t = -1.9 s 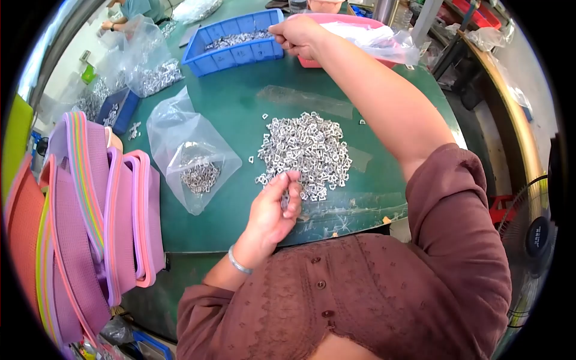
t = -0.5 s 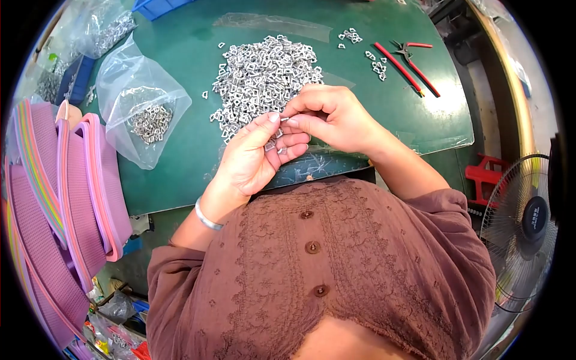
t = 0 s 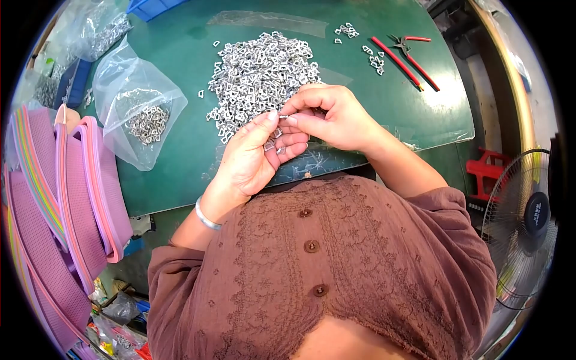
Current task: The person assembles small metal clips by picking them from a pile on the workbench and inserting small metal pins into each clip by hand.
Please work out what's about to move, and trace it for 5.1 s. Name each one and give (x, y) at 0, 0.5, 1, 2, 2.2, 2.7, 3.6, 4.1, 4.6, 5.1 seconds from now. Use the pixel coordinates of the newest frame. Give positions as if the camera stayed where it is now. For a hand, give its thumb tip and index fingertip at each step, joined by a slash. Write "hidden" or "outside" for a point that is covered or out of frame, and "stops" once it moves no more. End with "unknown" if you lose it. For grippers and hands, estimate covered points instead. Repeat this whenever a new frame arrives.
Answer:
single metal clip: (283, 117) (284, 116) (286, 117) (285, 116) (298, 107) hidden hidden hidden hidden hidden
left hand: (270, 112)/(288, 116) (272, 113)/(289, 116) (275, 115)/(286, 117) (266, 113)/(290, 114) (246, 103)/(289, 103) (243, 104)/(287, 99) (247, 105)/(288, 99) (244, 104)/(281, 101) (242, 102)/(281, 102) (236, 101)/(279, 95)
right hand: (291, 121)/(286, 115) (293, 118)/(285, 114) (292, 117)/(282, 112) (292, 117)/(289, 114) (305, 103)/(304, 99) (282, 124)/(279, 124) (285, 117)/(287, 125) (300, 102)/(294, 107) (304, 103)/(299, 109) (306, 111)/(298, 108)

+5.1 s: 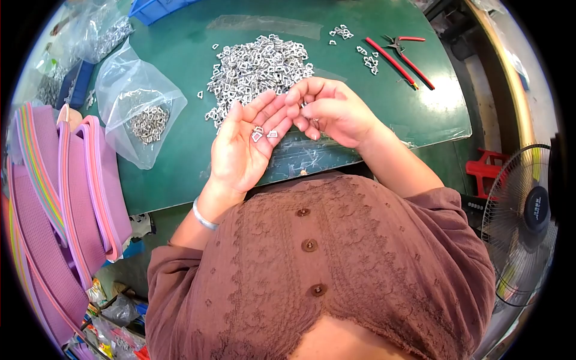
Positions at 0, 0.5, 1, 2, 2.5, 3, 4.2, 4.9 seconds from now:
small handful of metal clips: (263, 134) (258, 132) (256, 132) (256, 131) (257, 126) (255, 126) (268, 125) (223, 142)
left hand: (233, 99)/(274, 94) (225, 103)/(264, 86) (218, 105)/(259, 83) (215, 106)/(256, 81) (212, 104)/(254, 81) (211, 105)/(252, 82) (211, 109)/(256, 88) (199, 122)/(224, 115)
right hand: (300, 107)/(292, 105) (275, 134)/(276, 128) (276, 134)/(277, 131) (262, 143)/(264, 132) (270, 138)/(267, 132) (274, 135)/(270, 130) (273, 126)/(267, 125) (255, 127)/(235, 115)

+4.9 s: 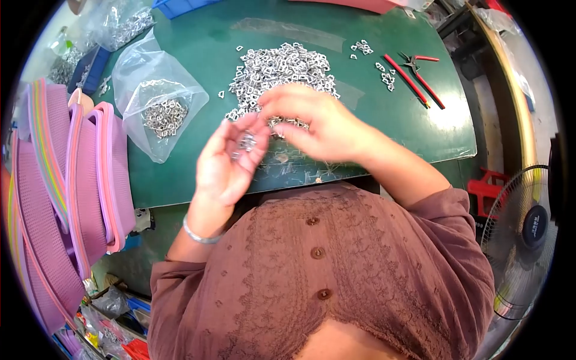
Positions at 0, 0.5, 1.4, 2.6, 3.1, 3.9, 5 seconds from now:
larger handful of metal clips: hidden hidden (288, 80) (263, 72) stops
left hand: (223, 120)/(249, 116) (158, 94)/(160, 87) (227, 82)/(253, 84) (234, 52)/(270, 41) (240, 54)/(276, 46) (238, 52)/(276, 42) (239, 53)/(276, 48)
right hand: (282, 131)/(264, 117) (280, 106)/(268, 102) (294, 80)/(281, 78) (280, 60)/(276, 54) (289, 50)/(280, 34) (297, 52)/(289, 45) (293, 55)/(290, 54)

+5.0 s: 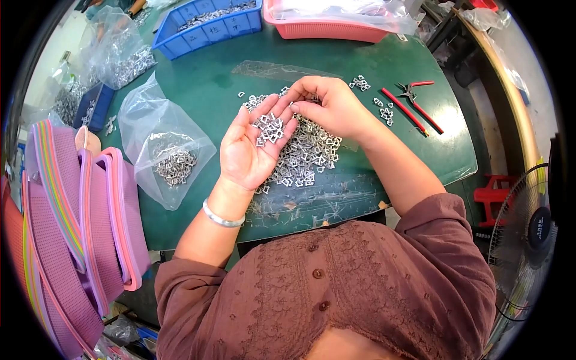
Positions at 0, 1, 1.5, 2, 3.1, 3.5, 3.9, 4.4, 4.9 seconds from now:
larger handful of metal clips: (268, 129) (268, 128) (270, 128) (268, 127) (273, 132) (272, 131) (272, 133) (277, 142) (273, 138)
left hand: (241, 107)/(276, 99) (241, 106)/(274, 97) (241, 108)/(275, 98) (239, 108)/(274, 98) (251, 110)/(281, 103) (248, 108)/(282, 100) (252, 110)/(281, 101) (271, 118)/(283, 116) (262, 112)/(284, 107)
right hand: (293, 107)/(290, 106) (294, 114)/(281, 110) (292, 124)/(287, 119) (296, 113)/(287, 106) (292, 116)/(286, 116) (295, 110)/(291, 108) (286, 130)/(287, 126) (288, 124)/(286, 119) (298, 99)/(297, 99)

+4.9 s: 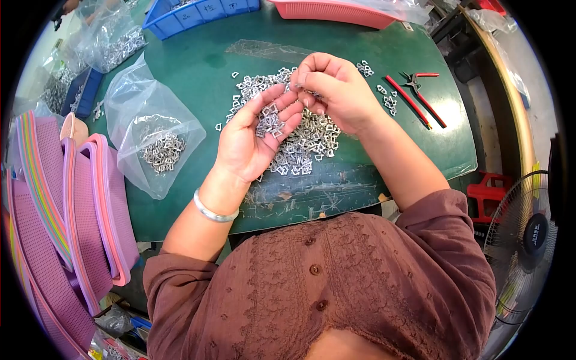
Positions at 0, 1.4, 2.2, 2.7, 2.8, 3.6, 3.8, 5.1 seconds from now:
larger handful of metal clips: (269, 121) (269, 121) (274, 130) (274, 127) (273, 125) (258, 114) (256, 114) (262, 117)
left hand: (257, 93)/(283, 89) (252, 93)/(281, 91) (267, 100)/(287, 104) (266, 100)/(289, 100) (263, 96)/(289, 95) (244, 92)/(262, 81) (242, 92)/(260, 81) (240, 92)/(269, 81)
right hand: (300, 79)/(299, 80) (291, 126)/(284, 115) (291, 105)/(288, 94) (291, 91)/(286, 92) (304, 79)/(299, 81) (279, 123)/(275, 115) (277, 123)/(277, 119) (280, 113)/(275, 106)

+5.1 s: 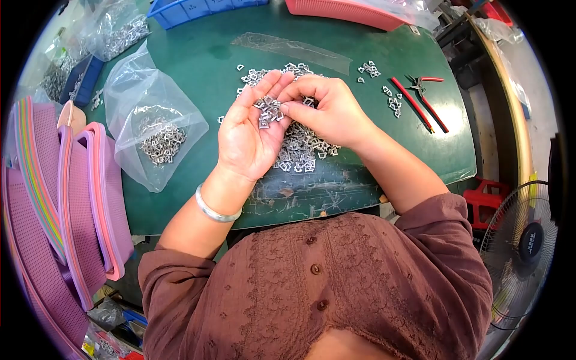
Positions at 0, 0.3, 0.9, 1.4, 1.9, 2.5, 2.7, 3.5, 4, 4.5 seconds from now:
larger handful of metal clips: (268, 112) (266, 110) (269, 111) (275, 117) (277, 119) (279, 123) (280, 123) (282, 127) stops
left hand: (247, 84)/(277, 74) (244, 83)/(275, 73) (248, 84)/(276, 75) (262, 90)/(283, 80) (264, 90)/(287, 81) (270, 93)/(290, 90) (274, 96)/(287, 94) (259, 91)/(290, 93) (265, 90)/(296, 95) (268, 90)/(302, 93)
right hand: (287, 108)/(282, 101) (286, 105)/(281, 98) (289, 109)/(280, 99) (285, 111)/(283, 105) (289, 112)/(279, 99) (292, 103)/(292, 98) (292, 103)/(292, 98) (293, 115)/(279, 107) (291, 113)/(281, 107) (295, 87)/(292, 89)

